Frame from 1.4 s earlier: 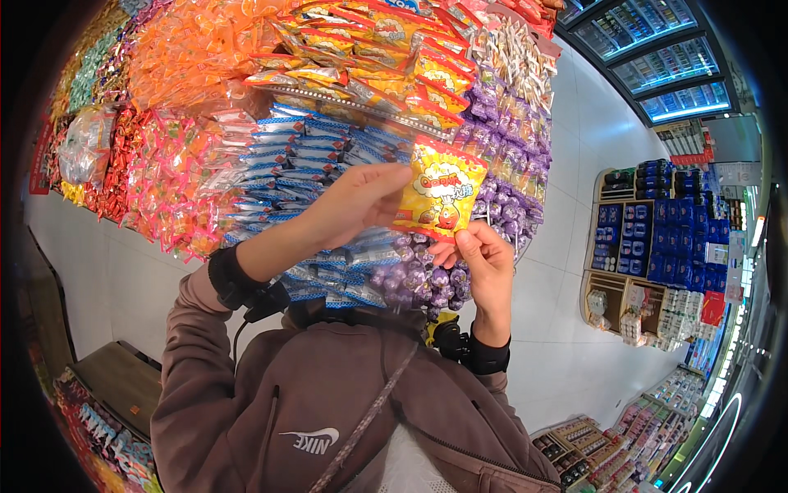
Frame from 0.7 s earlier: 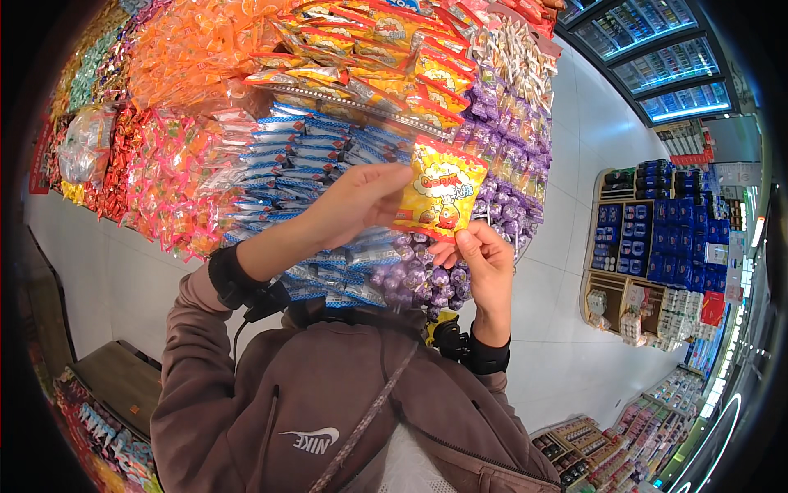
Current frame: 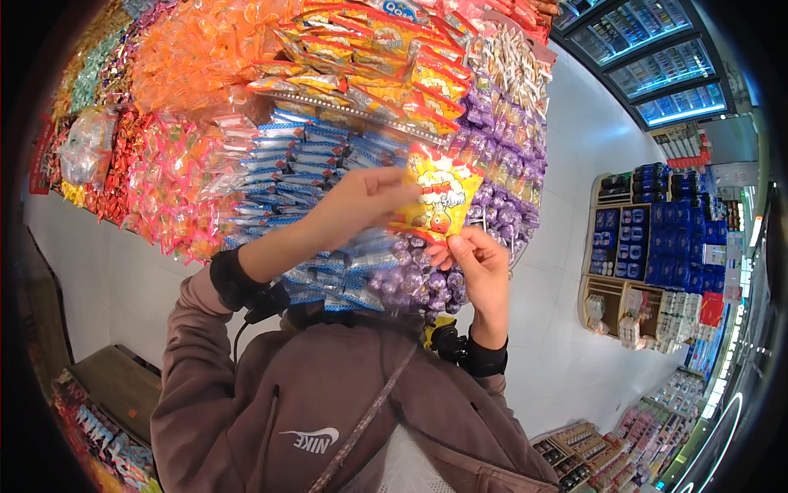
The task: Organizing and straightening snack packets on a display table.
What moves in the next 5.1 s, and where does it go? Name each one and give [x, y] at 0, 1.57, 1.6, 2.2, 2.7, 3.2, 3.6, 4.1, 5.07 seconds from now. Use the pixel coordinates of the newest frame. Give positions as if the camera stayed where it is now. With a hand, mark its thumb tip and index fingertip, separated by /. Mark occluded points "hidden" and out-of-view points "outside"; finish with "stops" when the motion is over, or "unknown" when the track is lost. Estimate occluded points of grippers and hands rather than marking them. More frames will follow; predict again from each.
yellow snack packet with red edges: [436, 195] [416, 56] [418, 53] [366, 54] hidden hidden hidden hidden hidden
left hand: [414, 187]/[424, 190] [325, 85]/[340, 65] [323, 85]/[340, 62] [323, 97]/[328, 74] [335, 86]/[335, 69] [329, 73]/[327, 76] [338, 76]/[329, 73] [340, 66]/[335, 64] [332, 176]/[340, 186]
right hand: [454, 236]/[440, 233] [420, 54]/[446, 45] [420, 53]/[446, 45] [374, 60]/[382, 45] [373, 75]/[360, 66] [362, 71]/[373, 69] [356, 53]/[357, 46] [341, 90]/[346, 88] [384, 234]/[379, 224]

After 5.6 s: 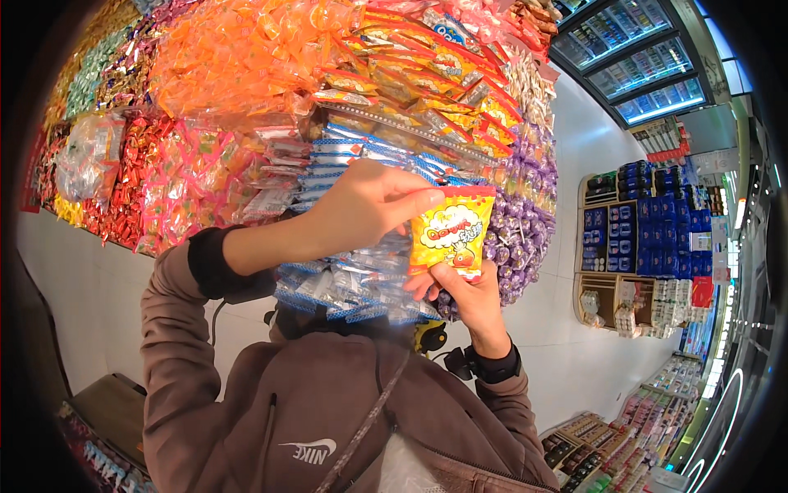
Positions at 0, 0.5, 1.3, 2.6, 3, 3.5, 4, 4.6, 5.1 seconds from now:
yellow snack packet with red edges: [451, 233] [444, 241] [440, 243] [442, 242] [426, 268] [416, 281] [417, 278] [415, 276] [433, 270]
left hand: [438, 197]/[431, 203] [432, 198]/[424, 213] [429, 197]/[421, 217] [427, 204]/[433, 201] [413, 226]/[421, 210] [422, 247]/[436, 238] [420, 244]/[435, 234] [421, 243]/[431, 232] [412, 225]/[420, 214]
right hand: [435, 263]/[419, 262] [428, 270]/[417, 278] [423, 273]/[415, 289] [432, 270]/[422, 283] [448, 291]/[460, 287] [417, 328]/[413, 337] [417, 324]/[413, 332] [421, 323]/[412, 329] [461, 293]/[466, 293]

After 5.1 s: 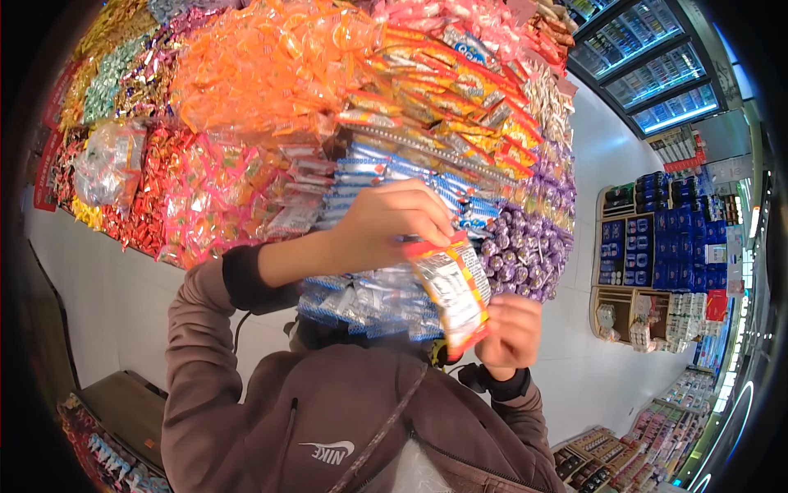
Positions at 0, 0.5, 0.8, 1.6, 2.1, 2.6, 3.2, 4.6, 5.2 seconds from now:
yellow snack packet with red edges: [453, 293] [454, 271] [467, 236] [495, 146] [419, 119] hidden hidden hidden hidden
left hand: [434, 250]/[442, 241] [429, 265]/[444, 253] [439, 282]/[448, 269] [404, 136]/[408, 130] [393, 138]/[395, 126] [376, 131]/[383, 115] [359, 97]/[371, 79] [393, 98]/[382, 94] [392, 105]/[381, 98]
right hand: [478, 315]/[483, 316] [461, 290]/[458, 260] [437, 284]/[444, 267] [487, 156]/[497, 139] [434, 126]/[437, 119] [414, 118]/[419, 120] [467, 207]/[466, 181] [472, 282]/[471, 265] [499, 309]/[498, 296]

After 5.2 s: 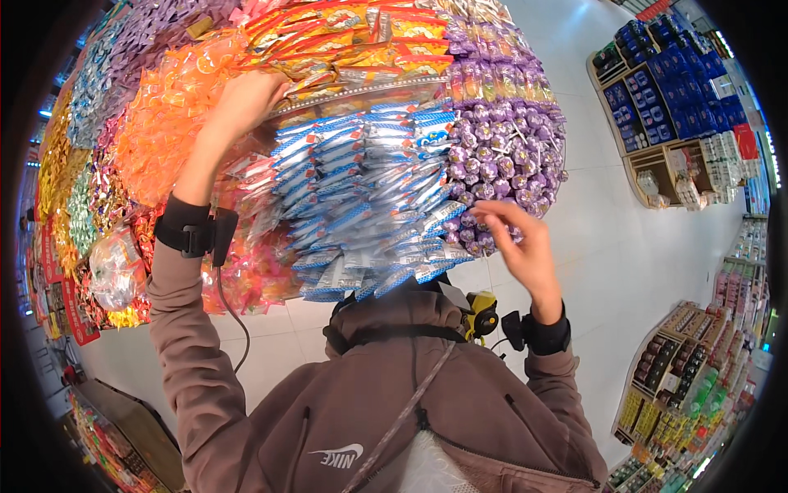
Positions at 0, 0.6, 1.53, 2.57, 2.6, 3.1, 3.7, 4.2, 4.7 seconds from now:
yellow snack packet with red edges: hidden hidden outside outside [404, 1] [538, 138] [523, 126] [532, 122] [533, 136]
left hand: [287, 82]/[279, 83] [287, 77]/[275, 80] outside outside outside [537, 73]/[528, 79] [508, 60]/[505, 64] [511, 90]/[514, 114] [503, 100]/[508, 122]
right hand: [490, 214]/[484, 200] [454, 252]/[445, 243] [542, 171]/[535, 159] [543, 146]/[534, 134] [544, 143]/[534, 132] [566, 123]/[532, 114] [544, 151]/[518, 141] [537, 153]/[518, 137] [537, 176]/[516, 174]

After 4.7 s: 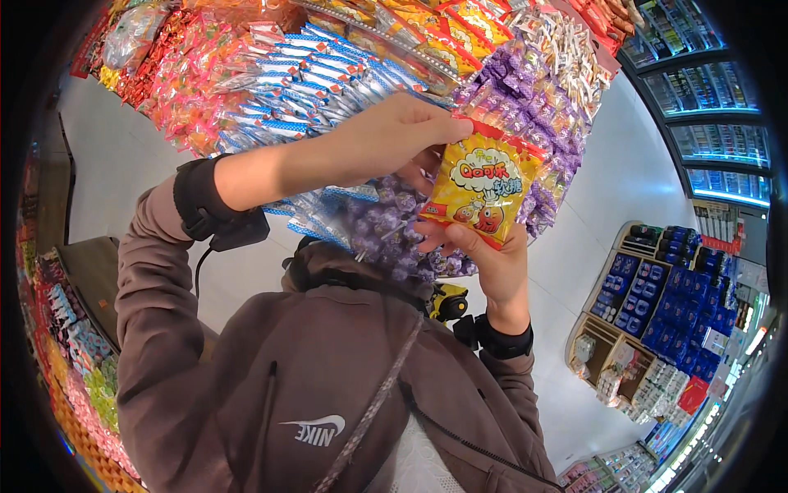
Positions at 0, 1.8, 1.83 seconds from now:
yellow snack packet with red edges: [483, 182] [481, 215] [482, 220]
left hand: [474, 117]/[471, 152] [444, 194]/[459, 183] [444, 201]/[460, 190]
right hand: [452, 222]/[438, 206] [483, 225]/[492, 186] [473, 228]/[478, 191]

